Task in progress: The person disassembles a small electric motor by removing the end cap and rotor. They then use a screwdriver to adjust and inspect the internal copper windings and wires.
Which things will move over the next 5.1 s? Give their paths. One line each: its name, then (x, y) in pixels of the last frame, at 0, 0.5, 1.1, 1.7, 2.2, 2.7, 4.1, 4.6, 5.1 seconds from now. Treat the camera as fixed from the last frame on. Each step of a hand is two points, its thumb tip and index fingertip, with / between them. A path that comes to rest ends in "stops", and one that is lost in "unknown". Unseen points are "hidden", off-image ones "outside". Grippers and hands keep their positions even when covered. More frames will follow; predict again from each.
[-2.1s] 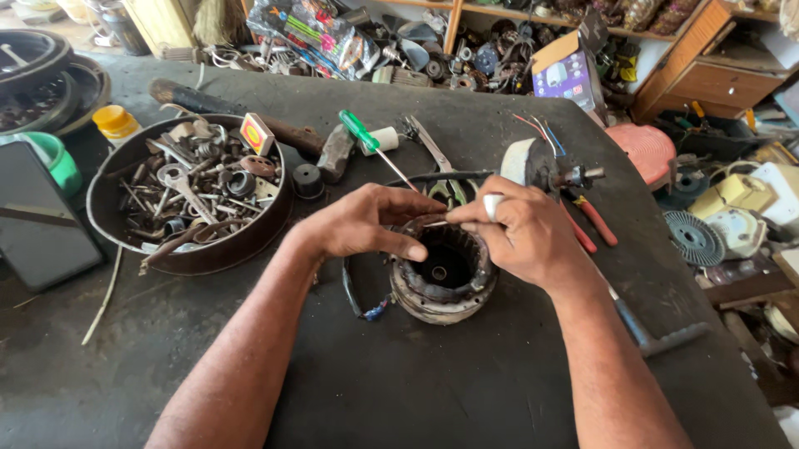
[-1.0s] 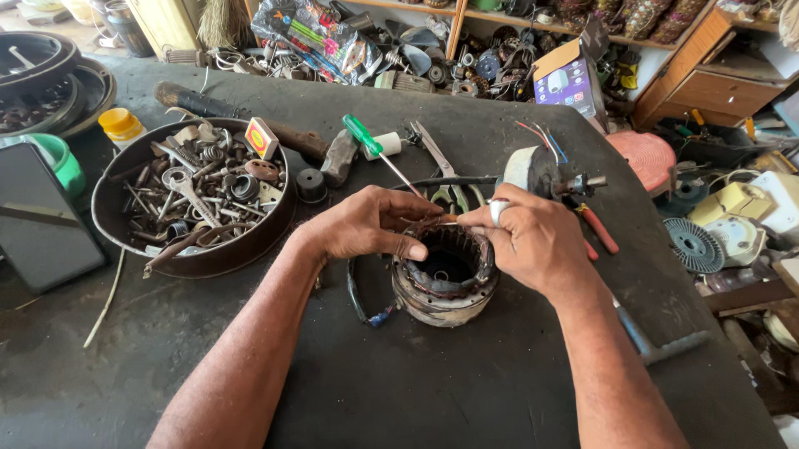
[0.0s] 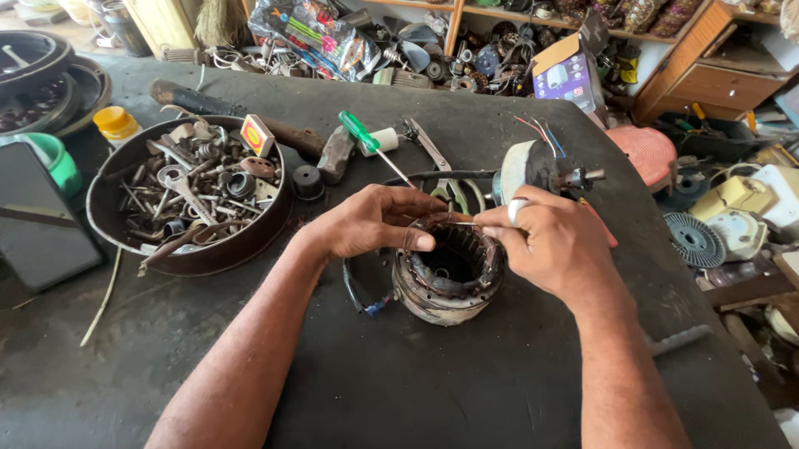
motor stator housing with copper windings: (447, 272) (445, 273) (448, 276) (446, 275) (443, 273) (443, 272) (445, 267) (446, 264) (458, 234)
yellow-handled screwdriver: (472, 224) (461, 223) (502, 231) (467, 228) (466, 226) (468, 226) (479, 220) (539, 264) (521, 287)
left hand: (430, 247)/(442, 205) (426, 249)/(443, 210) (431, 252)/(447, 211) (428, 250)/(449, 211) (417, 238)/(448, 207) (418, 237)/(449, 208) (429, 233)/(441, 202) (428, 291)/(423, 250) (446, 209)/(437, 202)
right hand: (493, 225)/(479, 217) (479, 225)/(471, 218) (484, 236)/(477, 223) (483, 240)/(477, 229) (483, 240)/(476, 227) (491, 230)/(481, 226) (494, 227)/(484, 218) (529, 254)/(531, 239) (524, 209)/(510, 191)

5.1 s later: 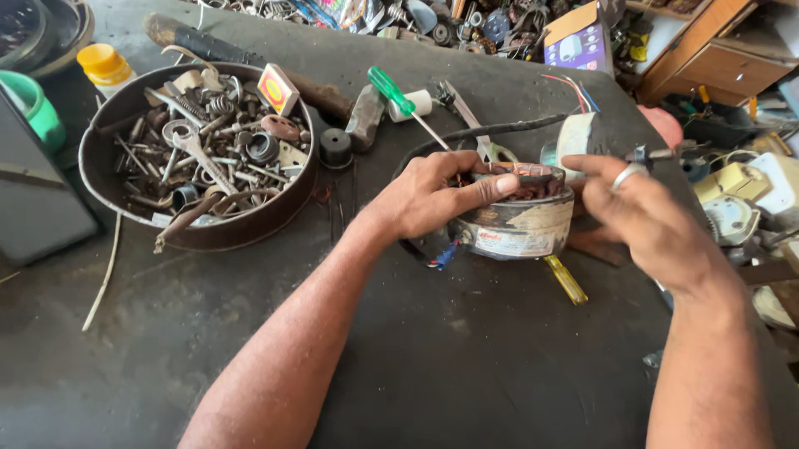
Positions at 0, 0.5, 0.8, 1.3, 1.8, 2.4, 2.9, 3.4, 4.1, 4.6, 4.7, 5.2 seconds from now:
motor stator housing with copper windings: (514, 213) (515, 206) (512, 202) (526, 255) (535, 256) (532, 255) (529, 254) (530, 253) (529, 250) stops
motor end cap with rotor and shaft: (587, 147) (587, 147) (587, 147) (583, 171) (590, 172) (583, 165) (593, 162) (581, 162) (594, 159) (587, 159) stops
left hand: (513, 186)/(485, 177) (511, 173)/(484, 179) (507, 173)/(478, 176) (501, 281)/(497, 234) (501, 292)/(497, 243) (506, 284)/(493, 243) (505, 285)/(490, 242) (506, 283)/(494, 240) (507, 282)/(494, 235) (508, 282)/(495, 232) (510, 282)/(495, 234) (512, 285)/(494, 239)
right hand: (593, 189)/(566, 168) (551, 221)/(553, 159) (552, 219)/(553, 157) (649, 168)/(646, 149) (620, 186)/(629, 165) (640, 147)/(644, 162) (658, 142)/(657, 156) (596, 157)/(605, 144) (658, 129)/(627, 136) stops

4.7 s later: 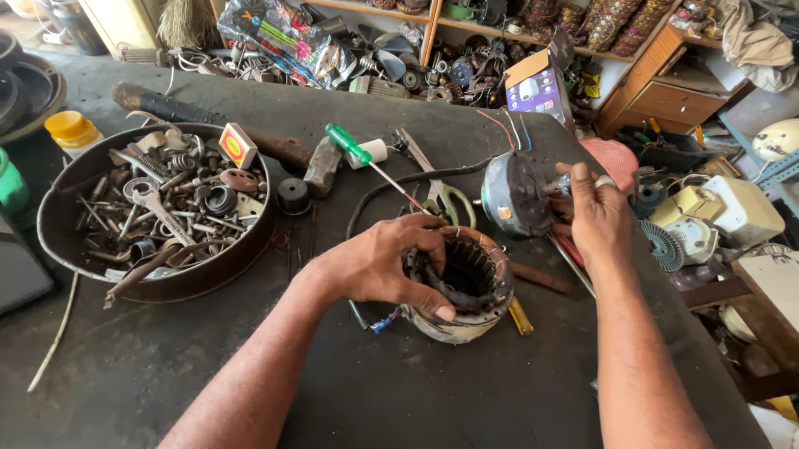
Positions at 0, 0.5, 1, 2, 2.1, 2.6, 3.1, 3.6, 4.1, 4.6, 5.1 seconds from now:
motor stator housing with copper windings: (459, 286) (458, 285) (460, 286) (461, 284) (462, 284) (453, 293) (449, 288) (431, 292) stops
yellow-handled screwdriver: (518, 312) (518, 312) (518, 312) (518, 312) (518, 312) (518, 312) (518, 312) (518, 312) (503, 254) (516, 252) (512, 264)
left hand: (443, 318)/(434, 270) (445, 321)/(434, 275) (446, 322)/(434, 275) (438, 319)/(433, 272) (436, 324)/(434, 275) (440, 269)/(434, 227) (432, 250)/(439, 222) (419, 244)/(439, 223) (423, 252)/(452, 224) stops
right hand: (581, 166)/(559, 171) (584, 165)/(559, 170) (584, 166)/(560, 173) (574, 180)/(561, 180) (580, 177)/(589, 168) (469, 248)/(461, 222) (471, 235)/(459, 227) (471, 240)/(455, 226) (511, 268)/(502, 243) (497, 259)/(489, 239) (481, 269)/(474, 248)

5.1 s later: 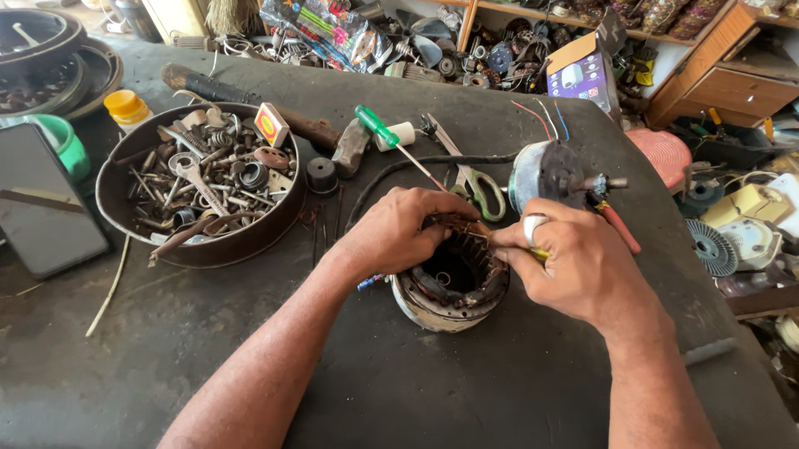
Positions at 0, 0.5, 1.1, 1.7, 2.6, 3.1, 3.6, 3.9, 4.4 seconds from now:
motor stator housing with copper windings: (449, 276) (451, 274) (457, 271) (456, 277) (455, 278) (454, 276) (451, 281) (456, 285) (444, 294)
yellow-handled screwdriver: (532, 251) (502, 204) (478, 215) (493, 222) hidden hidden hidden hidden hidden
left hand: (441, 233)/(471, 211) (442, 227)/(467, 211) (449, 222)/(463, 202) (454, 225)/(468, 210) (462, 225)/(472, 208) (470, 224)/(472, 212) (463, 219)/(466, 208) (462, 219)/(464, 210) (457, 218)/(461, 208)
right hand: (500, 255)/(494, 234) (496, 222)/(483, 205) (494, 221)/(477, 200) (497, 234)/(485, 216) (487, 229)/(488, 217) (494, 244)/(498, 232) (479, 233)/(490, 227) (472, 231)/(476, 226) (470, 241)/(474, 236)

